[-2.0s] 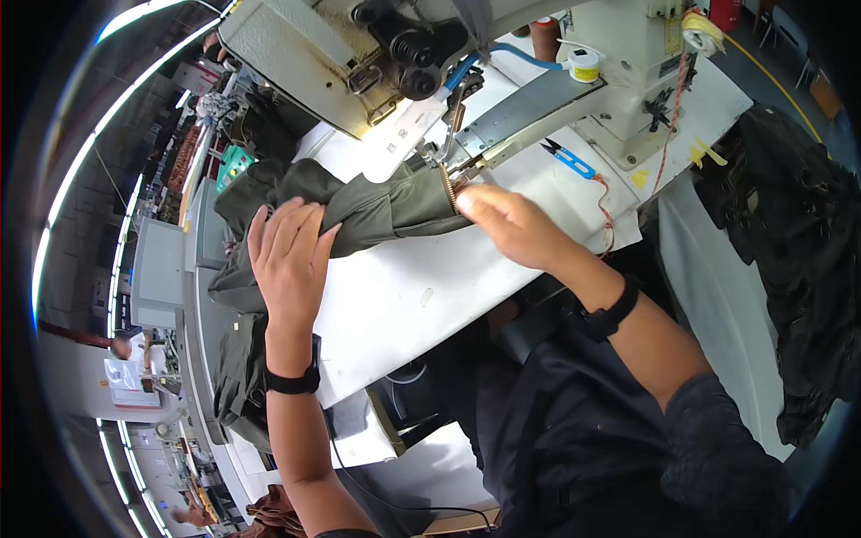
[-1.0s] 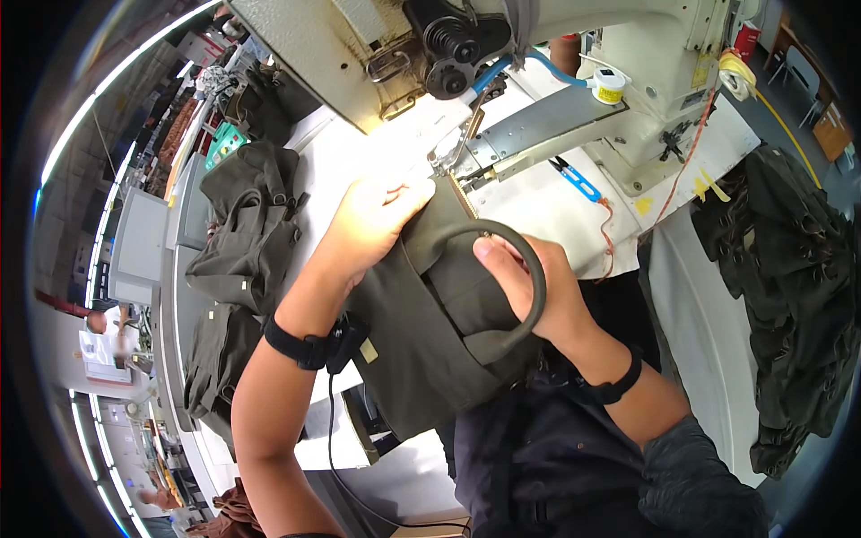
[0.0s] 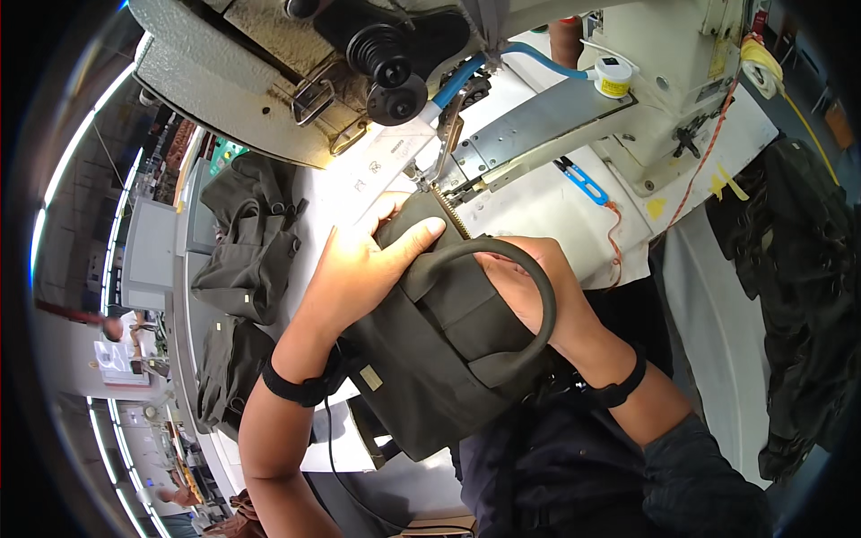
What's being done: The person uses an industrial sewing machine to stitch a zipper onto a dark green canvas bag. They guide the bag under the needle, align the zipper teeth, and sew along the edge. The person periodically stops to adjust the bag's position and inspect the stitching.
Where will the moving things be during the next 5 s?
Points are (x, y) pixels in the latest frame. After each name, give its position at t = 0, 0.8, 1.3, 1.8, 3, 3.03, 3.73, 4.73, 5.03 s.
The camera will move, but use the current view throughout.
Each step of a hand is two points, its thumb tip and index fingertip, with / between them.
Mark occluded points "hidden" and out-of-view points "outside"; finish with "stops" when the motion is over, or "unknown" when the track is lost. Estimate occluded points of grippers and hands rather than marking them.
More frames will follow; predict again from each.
dark green canvas bag with zipper: (437, 330) (434, 333) (433, 328) (428, 316) (441, 308) (429, 294) (418, 326) (410, 288) (430, 309)
left hand: (428, 223)/(425, 216) (414, 208)/(423, 207) (414, 196)/(418, 199) (412, 182)/(416, 161) (427, 330)/(421, 289) (450, 374)/(453, 339) (470, 372)/(487, 362) (496, 363)/(509, 325) (421, 317)/(409, 285)
right hand: (479, 256)/(474, 267) (481, 290)/(508, 315) (476, 282)/(493, 309) (468, 263)/(493, 293) (528, 318)/(535, 324) (526, 319)/(535, 327) (506, 327)/(508, 354) (498, 341)/(520, 363) (503, 341)/(514, 361)

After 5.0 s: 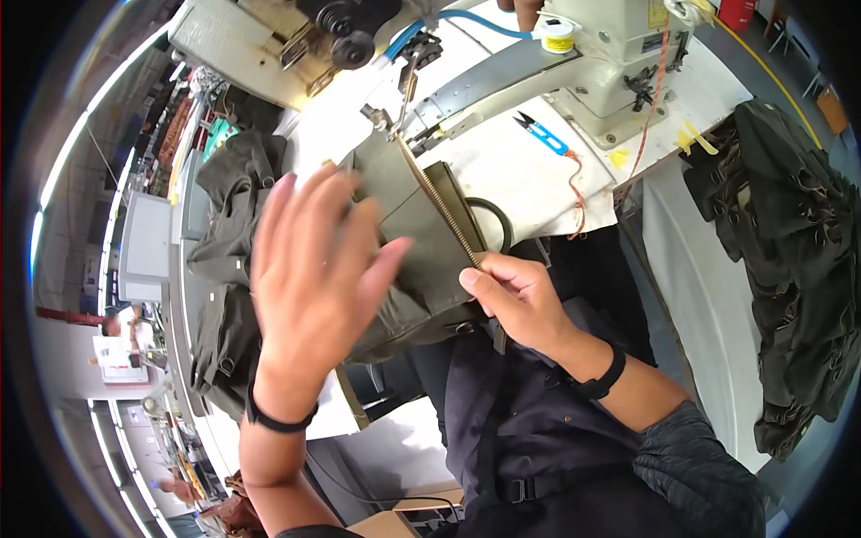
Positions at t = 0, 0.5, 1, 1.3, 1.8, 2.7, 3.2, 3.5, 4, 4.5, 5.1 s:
dark green canvas bag with zipper: (397, 249) (385, 221) (387, 220) (382, 212) (380, 201) (359, 191) (345, 172) (338, 169) (338, 179) (335, 176) (331, 175)
left hand: (385, 247)/(370, 209) (457, 290)/(412, 221) (485, 330)/(417, 211) (477, 310)/(411, 198) (457, 273)/(392, 162) (443, 239)/(408, 179) (423, 201)/(390, 160) (416, 191)/(381, 161) (403, 187)/(398, 168) (398, 176)/(393, 160) (393, 167)/(386, 152)
right hand: (465, 277)/(480, 300) (466, 276)/(476, 313) (460, 297)/(494, 329) (460, 279)/(490, 311) (447, 234)/(477, 267) (427, 207)/(457, 238) (409, 168)/(430, 200) (406, 160)/(432, 188) (415, 165)/(411, 175) (410, 158)/(410, 166) (417, 161)/(412, 166)

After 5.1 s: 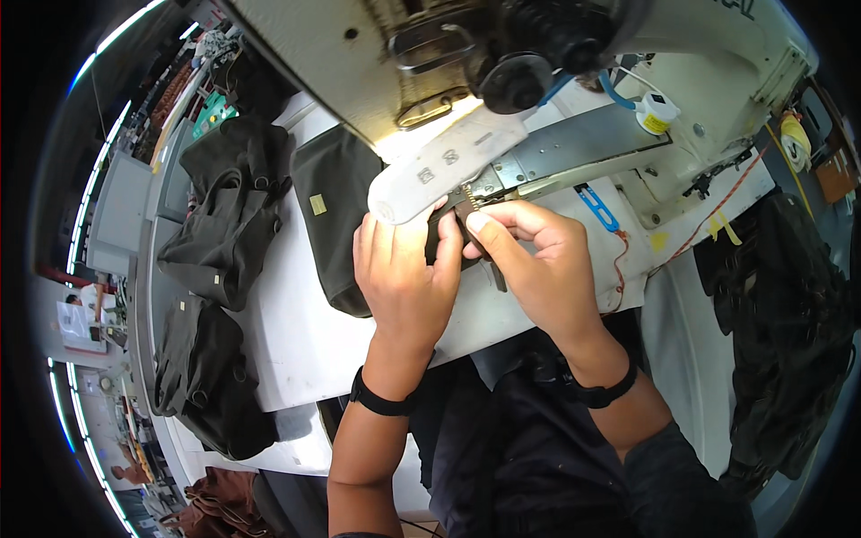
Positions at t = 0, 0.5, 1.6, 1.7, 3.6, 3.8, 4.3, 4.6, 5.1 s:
dark green canvas bag with zipper: (361, 213) (359, 213) (362, 196) (362, 193) (355, 197) (343, 201) (369, 196) (389, 230) (396, 279)
left hand: (439, 215)/(438, 198) (434, 207)/(437, 195) (434, 204)/(441, 187) (437, 201)/(444, 185) (440, 201)/(444, 188) (441, 206)/(442, 191) (433, 212)/(432, 179) (420, 159)/(451, 137) (419, 198)/(424, 178)

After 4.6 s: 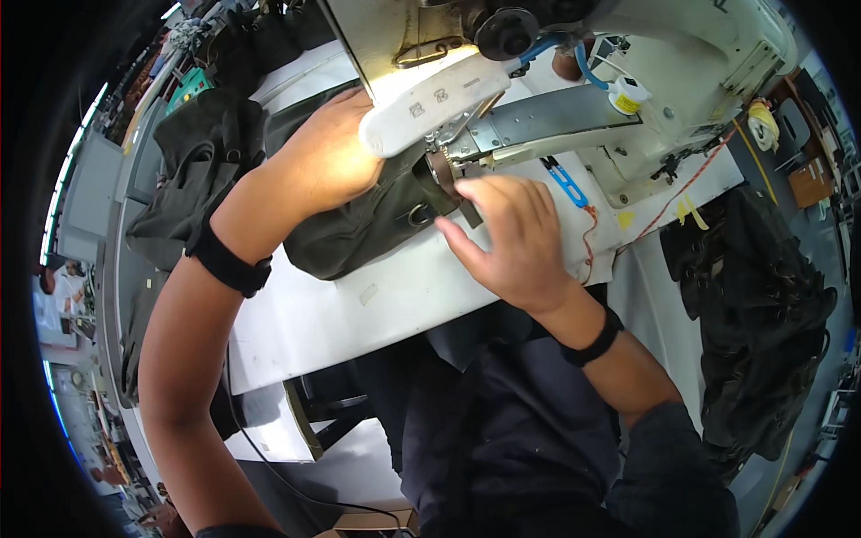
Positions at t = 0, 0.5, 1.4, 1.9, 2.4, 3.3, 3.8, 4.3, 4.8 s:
dark green canvas bag with zipper: (363, 195) (370, 241) (425, 289) (430, 292) (452, 300) (430, 283) (433, 275) (420, 269) (409, 275)
left hand: (398, 127)/(429, 107) (396, 163)/(400, 146) (406, 163)/(416, 163) (401, 185)/(412, 193) (414, 190)/(424, 193) (429, 184)/(425, 172) (435, 174)/(431, 153) (425, 180)/(441, 112) (423, 174)/(457, 88)
right hand: (459, 221)/(470, 187) (492, 180)/(473, 160) (494, 145)/(486, 121) (464, 215)/(442, 212) (471, 205)/(453, 208) (477, 175)/(495, 154) (485, 166)/(505, 133) (472, 159)/(463, 150) (457, 172)/(448, 160)

